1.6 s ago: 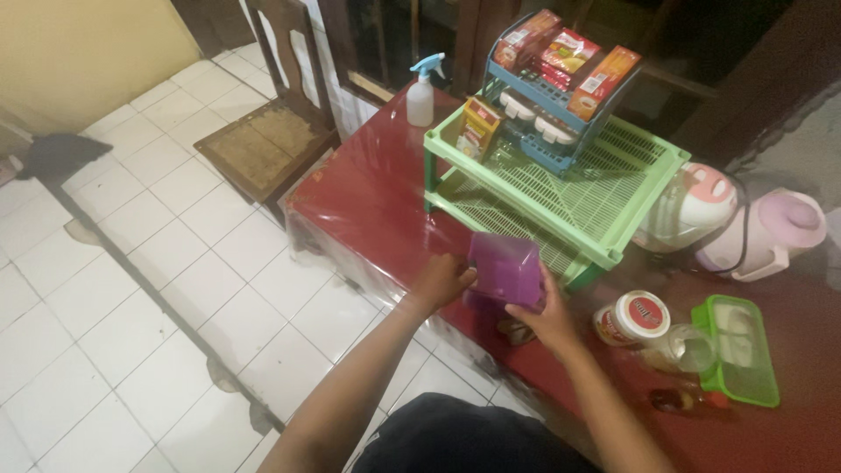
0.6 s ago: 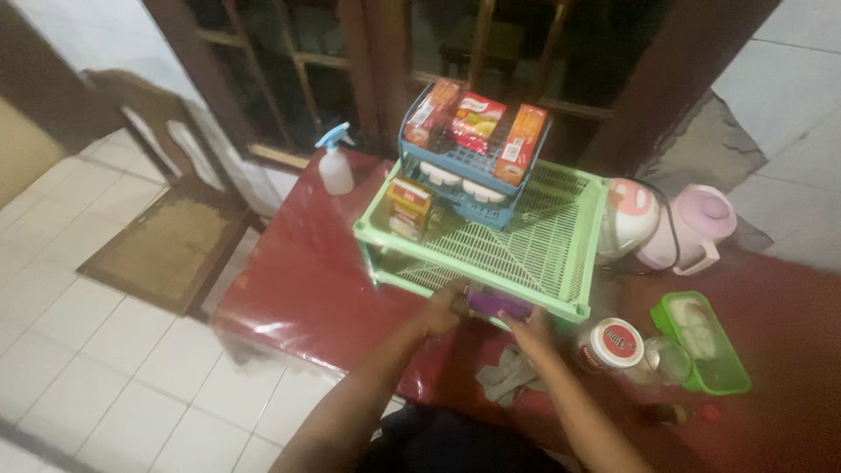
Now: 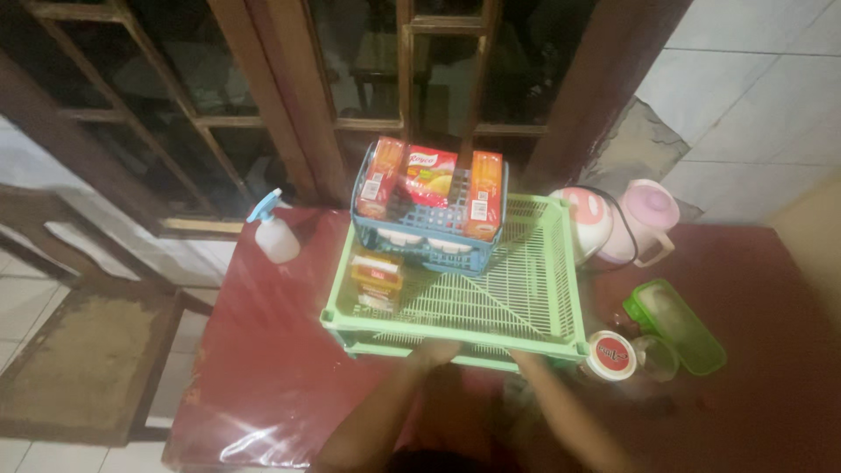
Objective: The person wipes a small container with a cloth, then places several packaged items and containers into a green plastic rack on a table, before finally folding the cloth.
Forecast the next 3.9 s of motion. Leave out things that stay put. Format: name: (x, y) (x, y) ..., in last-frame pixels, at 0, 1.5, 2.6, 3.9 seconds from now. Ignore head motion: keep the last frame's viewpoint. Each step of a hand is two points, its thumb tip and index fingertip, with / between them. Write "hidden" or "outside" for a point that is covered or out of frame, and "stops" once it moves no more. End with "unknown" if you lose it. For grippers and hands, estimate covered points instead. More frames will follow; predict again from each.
sauce bottle with red cap: (684, 419) (684, 419) (703, 422) (601, 205)
left hand: (466, 338)/(467, 335) (490, 375)/(485, 376) (684, 439)/(686, 405) (581, 244)/(576, 204)
right hand: (494, 320)/(502, 299) (533, 406)/(526, 401) (662, 421)/(684, 387) (585, 191)/(583, 161)

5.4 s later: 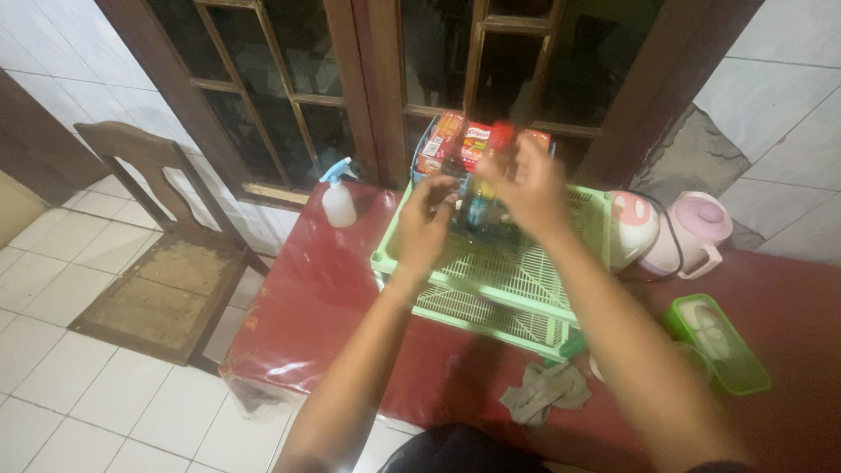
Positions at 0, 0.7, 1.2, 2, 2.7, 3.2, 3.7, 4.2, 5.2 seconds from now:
sauce bottle with red cap: (489, 177) (478, 141) (469, 146) stops
white jar with red label: (621, 366) (621, 366) (621, 366) (621, 366) (626, 368) (653, 369) (707, 334) (663, 244) (587, 219)
left hand: (455, 199)/(454, 183) (464, 205)/(463, 196) (541, 228)/(535, 218) (651, 360)/(638, 328) (663, 396)/(660, 373) (672, 402)/(660, 353) (715, 355)/(679, 302) (656, 259)/(622, 216) (585, 254)/(570, 213)
right hand: (480, 168)/(492, 155) (469, 132)/(484, 113) (557, 145)/(567, 116) (680, 347)/(677, 330) (632, 398)/(646, 338) (667, 400)/(682, 341) (741, 360)/(739, 303) (696, 266)/(700, 214) (595, 238)/(611, 193)

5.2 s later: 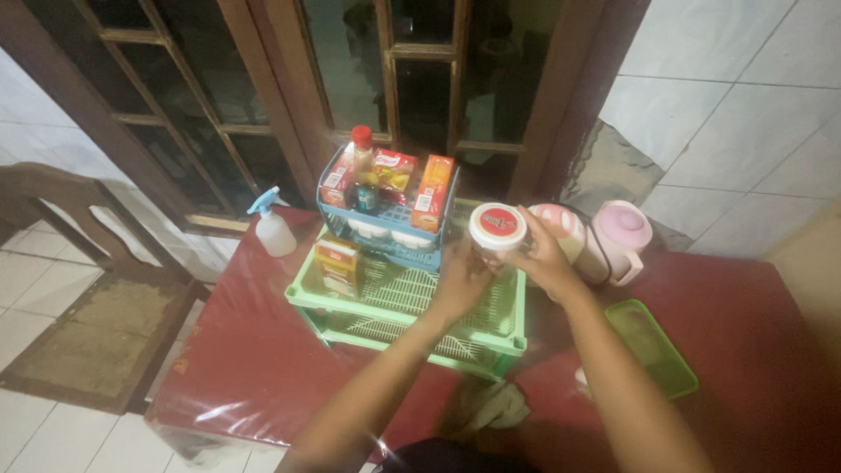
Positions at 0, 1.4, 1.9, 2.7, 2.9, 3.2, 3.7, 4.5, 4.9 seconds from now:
white jar with red label: (497, 236) (416, 276) (400, 277) stops
clear jar with yellow contents: (607, 384) (607, 384) (607, 384) (609, 381) (608, 381) (606, 380) (612, 378) (624, 358) (565, 352)
left hand: (494, 271)/(477, 233) (386, 295)/(387, 278) (392, 310)/(379, 291) (595, 390)/(595, 369) (614, 400)/(613, 370) (619, 406)/(615, 372) (604, 399)/(610, 370) (614, 374)/(581, 323) (580, 374)/(530, 308)
right hand: (502, 256)/(518, 210) (414, 298)/(440, 254) (416, 305)/(443, 254) (619, 369)/(631, 352) (610, 387)/(627, 362) (609, 389)/(622, 366) (622, 392)/(629, 368) (636, 374)/(648, 323) (612, 344)/(596, 319)

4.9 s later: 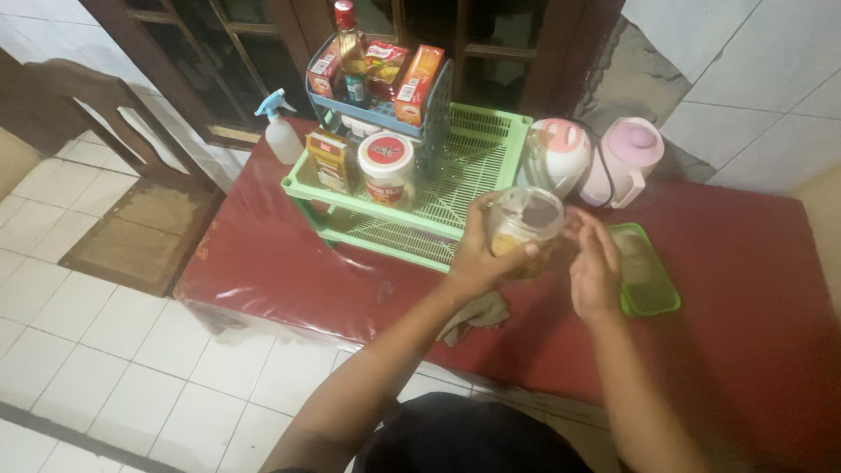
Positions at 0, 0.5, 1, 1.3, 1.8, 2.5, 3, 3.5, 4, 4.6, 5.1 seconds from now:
clear jar with yellow contents: (522, 231) (434, 212) (400, 197) (394, 206) (378, 213) (428, 226) (440, 225) (446, 230) (429, 204) (414, 197) (397, 192)
grey cloth: (474, 315) (449, 319) (502, 250) (454, 195) (439, 194) (509, 180) (507, 238) (500, 210) (471, 247) (434, 248) (461, 262)
left hand: (534, 251)/(499, 195) (443, 216)/(430, 169) (419, 199)/(408, 157) (419, 207)/(411, 159) (401, 208)/(398, 161) (429, 220)/(429, 168) (443, 221)/(438, 176) (458, 224)/(429, 170) (448, 217)/(409, 159) (438, 220)/(389, 152) (409, 209)/(385, 147)
right hand: (578, 234)/(568, 213) (448, 329)/(445, 304) (498, 251)/(512, 223) (450, 214)/(455, 189) (436, 219)/(442, 186) (494, 205)/(476, 193) (504, 228)/(485, 214) (493, 230)/(493, 216) (462, 255)/(485, 220) (441, 255)/(453, 227) (475, 241)/(461, 219)

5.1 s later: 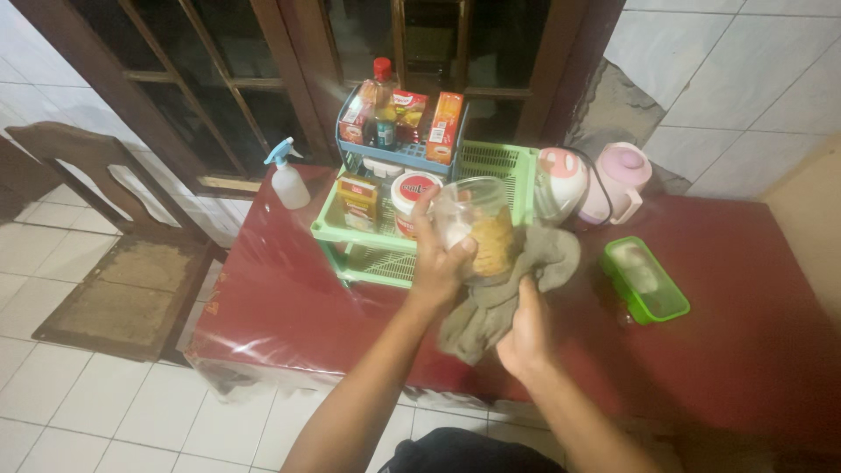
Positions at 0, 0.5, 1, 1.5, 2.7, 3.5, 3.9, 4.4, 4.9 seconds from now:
clear jar with yellow contents: (476, 229) (489, 218) (498, 211) (489, 202) (478, 214) (485, 215) (485, 217) (482, 221) (477, 223)
grey cloth: (510, 289) (527, 284) (534, 248) (529, 236) (563, 333) (558, 337) (552, 341) (553, 343) (550, 329)
left hand: (477, 243)/(441, 187) (481, 232)/(454, 175) (497, 233)/(468, 165) (482, 220)/(477, 183) (482, 231)/(473, 203) (492, 237)/(478, 199) (487, 239)/(483, 217) (483, 244)/(480, 223) (602, 281)/(603, 272)
right hand: (529, 268)/(509, 248) (543, 253)/(529, 242) (507, 251)/(527, 214) (510, 238)/(513, 225) (546, 324)/(553, 303) (550, 331)/(550, 323) (548, 336)/(546, 326) (562, 332)/(563, 324) (631, 294)/(641, 285)

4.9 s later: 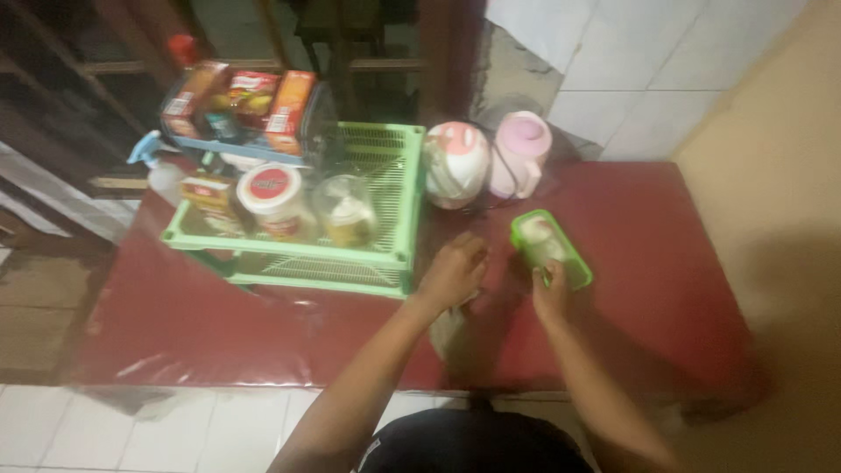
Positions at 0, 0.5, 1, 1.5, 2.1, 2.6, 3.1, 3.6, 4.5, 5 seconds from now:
green lidded food box: (551, 250) (565, 252) (551, 261) (550, 278) (540, 300) (483, 335) (413, 366) (348, 352) (303, 317) (290, 291)
left hand: (483, 260)/(484, 251) (544, 273)/(544, 269) (542, 287)/(546, 281) (536, 303)/(537, 292) (519, 323)/(521, 304) (473, 357)/(468, 330) (395, 348)/(383, 339) (323, 333)/(319, 314) (273, 314)/(265, 313) (261, 291)/(262, 283)
right hand: (537, 266)/(546, 256) (584, 262)/(590, 250) (560, 277)/(558, 275) (564, 289)/(559, 291) (553, 296)/(548, 297) (497, 333)/(503, 331) (429, 357)/(437, 344) (386, 326)/(388, 321) (351, 320)/(352, 303) (346, 299)/(345, 291)

